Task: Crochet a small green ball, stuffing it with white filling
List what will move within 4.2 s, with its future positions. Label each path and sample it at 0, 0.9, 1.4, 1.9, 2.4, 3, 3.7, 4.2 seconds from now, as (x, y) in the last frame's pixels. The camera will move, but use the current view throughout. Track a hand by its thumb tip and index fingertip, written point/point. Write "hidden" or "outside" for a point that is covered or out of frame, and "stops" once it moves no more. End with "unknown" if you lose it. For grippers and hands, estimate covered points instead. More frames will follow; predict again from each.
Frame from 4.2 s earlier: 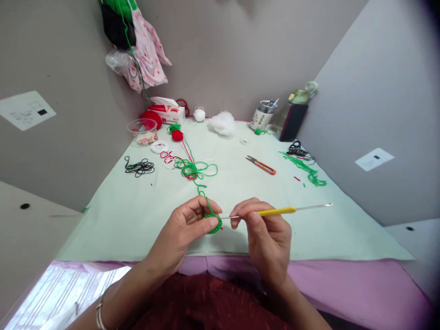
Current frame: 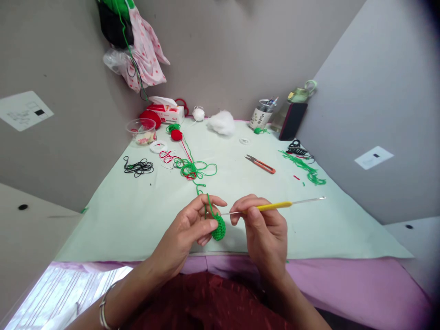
yellow-handled crochet hook: (272, 206) (253, 199) (257, 220) (251, 201) (254, 203) (261, 198) (268, 197) (279, 202)
small green crochet ball: (219, 228) (223, 234) (226, 237) (219, 221) (219, 224) (218, 224) (226, 223) (230, 219)
left hand: (222, 217)/(226, 206) (227, 224)/(230, 212) (229, 233)/(213, 176) (223, 219)/(209, 175) (221, 220)/(200, 174) (220, 222)/(198, 174) (201, 188)/(224, 180) (232, 216)/(232, 193)
right hand: (249, 207)/(238, 210) (243, 202)/(235, 213) (234, 221)/(225, 222) (238, 201)/(234, 205) (242, 203)/(236, 209) (249, 199)/(240, 207) (250, 198)/(241, 204) (259, 200)/(249, 202)

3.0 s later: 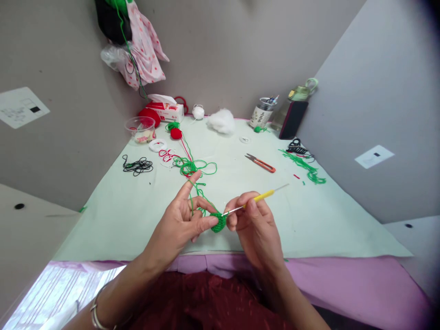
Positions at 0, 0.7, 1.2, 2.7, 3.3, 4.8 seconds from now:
yellow-handled crochet hook: (261, 197) (269, 196) (281, 201) (282, 243) (273, 208) (279, 202)
small green crochet ball: (218, 223) (226, 223) (230, 218) (220, 216) (227, 224) (221, 223)
green working yarn: (193, 169) (189, 174) stops
left hand: (220, 222)/(198, 173) (201, 187)/(224, 179) (232, 215)/(232, 192) (222, 212)/(220, 191) (229, 213)/(228, 189) (223, 221)/(230, 192)
right hand: (249, 198)/(240, 206) (251, 197)/(242, 203) (259, 199)/(249, 201) (240, 225)/(229, 224) (246, 206)/(237, 208) (254, 206)/(241, 212)

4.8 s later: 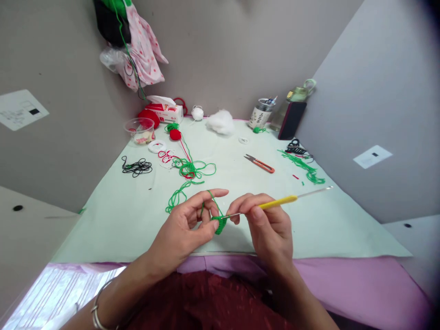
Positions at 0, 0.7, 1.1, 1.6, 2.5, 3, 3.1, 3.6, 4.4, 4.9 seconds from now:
yellow-handled crochet hook: (276, 203) (247, 269) (271, 202) (268, 218) (267, 210) (261, 207) (271, 219) (331, 146) (250, 178) (248, 183)
small green crochet ball: (219, 224) (221, 216) (220, 220) (220, 221) (223, 223) (221, 219) (225, 226) (223, 228) (234, 165) (242, 149)
green working yarn: (188, 178) (189, 177) (188, 178) (188, 178) (188, 176) (184, 175) (184, 174) (181, 168) (182, 166) (194, 172)
left hand: (222, 222)/(228, 193) (224, 215)/(219, 186) (222, 209)/(224, 186) (223, 212)/(229, 195) (229, 221)/(223, 194) (230, 222)/(220, 184) (232, 220)/(225, 188) (236, 227)/(239, 216) (227, 154)/(228, 158) (238, 196)/(246, 197)
right hand: (252, 207)/(239, 213) (226, 227)/(212, 224) (251, 203)/(240, 209) (237, 209)/(228, 210) (240, 208)/(231, 209) (244, 210)/(231, 214) (236, 209)/(227, 210) (299, 140)/(290, 143) (232, 162)/(229, 162) (247, 146)/(246, 148)

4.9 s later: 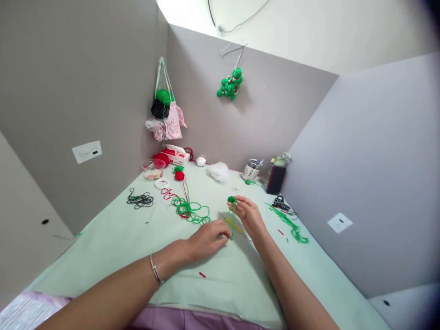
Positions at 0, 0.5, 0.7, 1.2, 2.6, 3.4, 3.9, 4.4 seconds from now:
small green crochet ball: (232, 200) (246, 198) (239, 196) (226, 204) (213, 214) (210, 216) (208, 218) hidden
green working yarn: (192, 213) (181, 213) stops
left hand: (224, 241)/(231, 242) (228, 244)/(242, 233) (217, 220)/(224, 211) (217, 214)/(216, 211) (215, 213)/(215, 208) (217, 214)/(217, 209) (215, 216)/(214, 210) (219, 223)/(219, 219)
right hand: (235, 199)/(235, 199) (250, 194)/(246, 191) (241, 196)/(241, 195) (225, 207)/(226, 199) (214, 218)/(215, 223) (215, 218)/(215, 226) (210, 223)/(212, 232) (213, 175)/(215, 171)

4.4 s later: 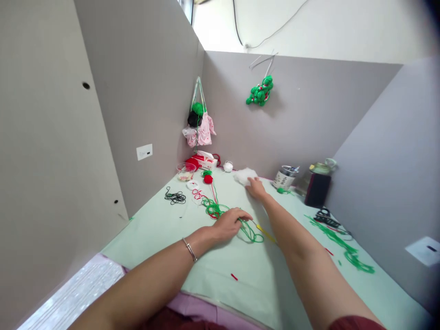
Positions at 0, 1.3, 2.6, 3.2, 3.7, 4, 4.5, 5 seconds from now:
small green crochet ball: hidden (227, 220) (227, 220) (227, 220) (249, 209) stops
large clump of white filling: (245, 177) (255, 173) (393, 147) (237, 175) stops
small tuft of white filling: hidden (214, 180) (208, 188) (215, 202) (230, 211) (228, 218) (232, 211) (231, 208)
left hand: (251, 223)/(251, 220) (217, 173)/(218, 172) (207, 174)/(208, 173) (223, 183)/(227, 186) (246, 213)/(246, 202) (249, 216)/(249, 203) (246, 211)/(244, 211) (240, 196)/(241, 198)
right hand: (242, 178)/(244, 174) (261, 177)/(253, 176) (300, 163)/(315, 137) (232, 220)/(232, 216) (251, 211)/(251, 218) (254, 212)/(256, 221) (259, 203)/(259, 213) (247, 216)/(250, 227)

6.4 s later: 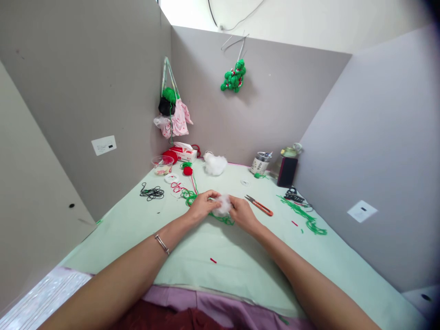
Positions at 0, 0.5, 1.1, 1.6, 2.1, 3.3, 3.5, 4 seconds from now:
small green crochet ball: hidden hidden hidden (233, 201) (218, 200) (217, 200) (223, 199) hidden
small tuft of white filling: (222, 206) (220, 207) (216, 206) (221, 208) (216, 214) (216, 215) (219, 210) (223, 211)
right hand: (229, 208)/(226, 210) (227, 207)/(226, 210) (219, 204)/(223, 210) (229, 205)/(230, 206) (222, 205)/(223, 209) (219, 207)/(223, 211) (223, 204)/(228, 208) (223, 203)/(228, 208)

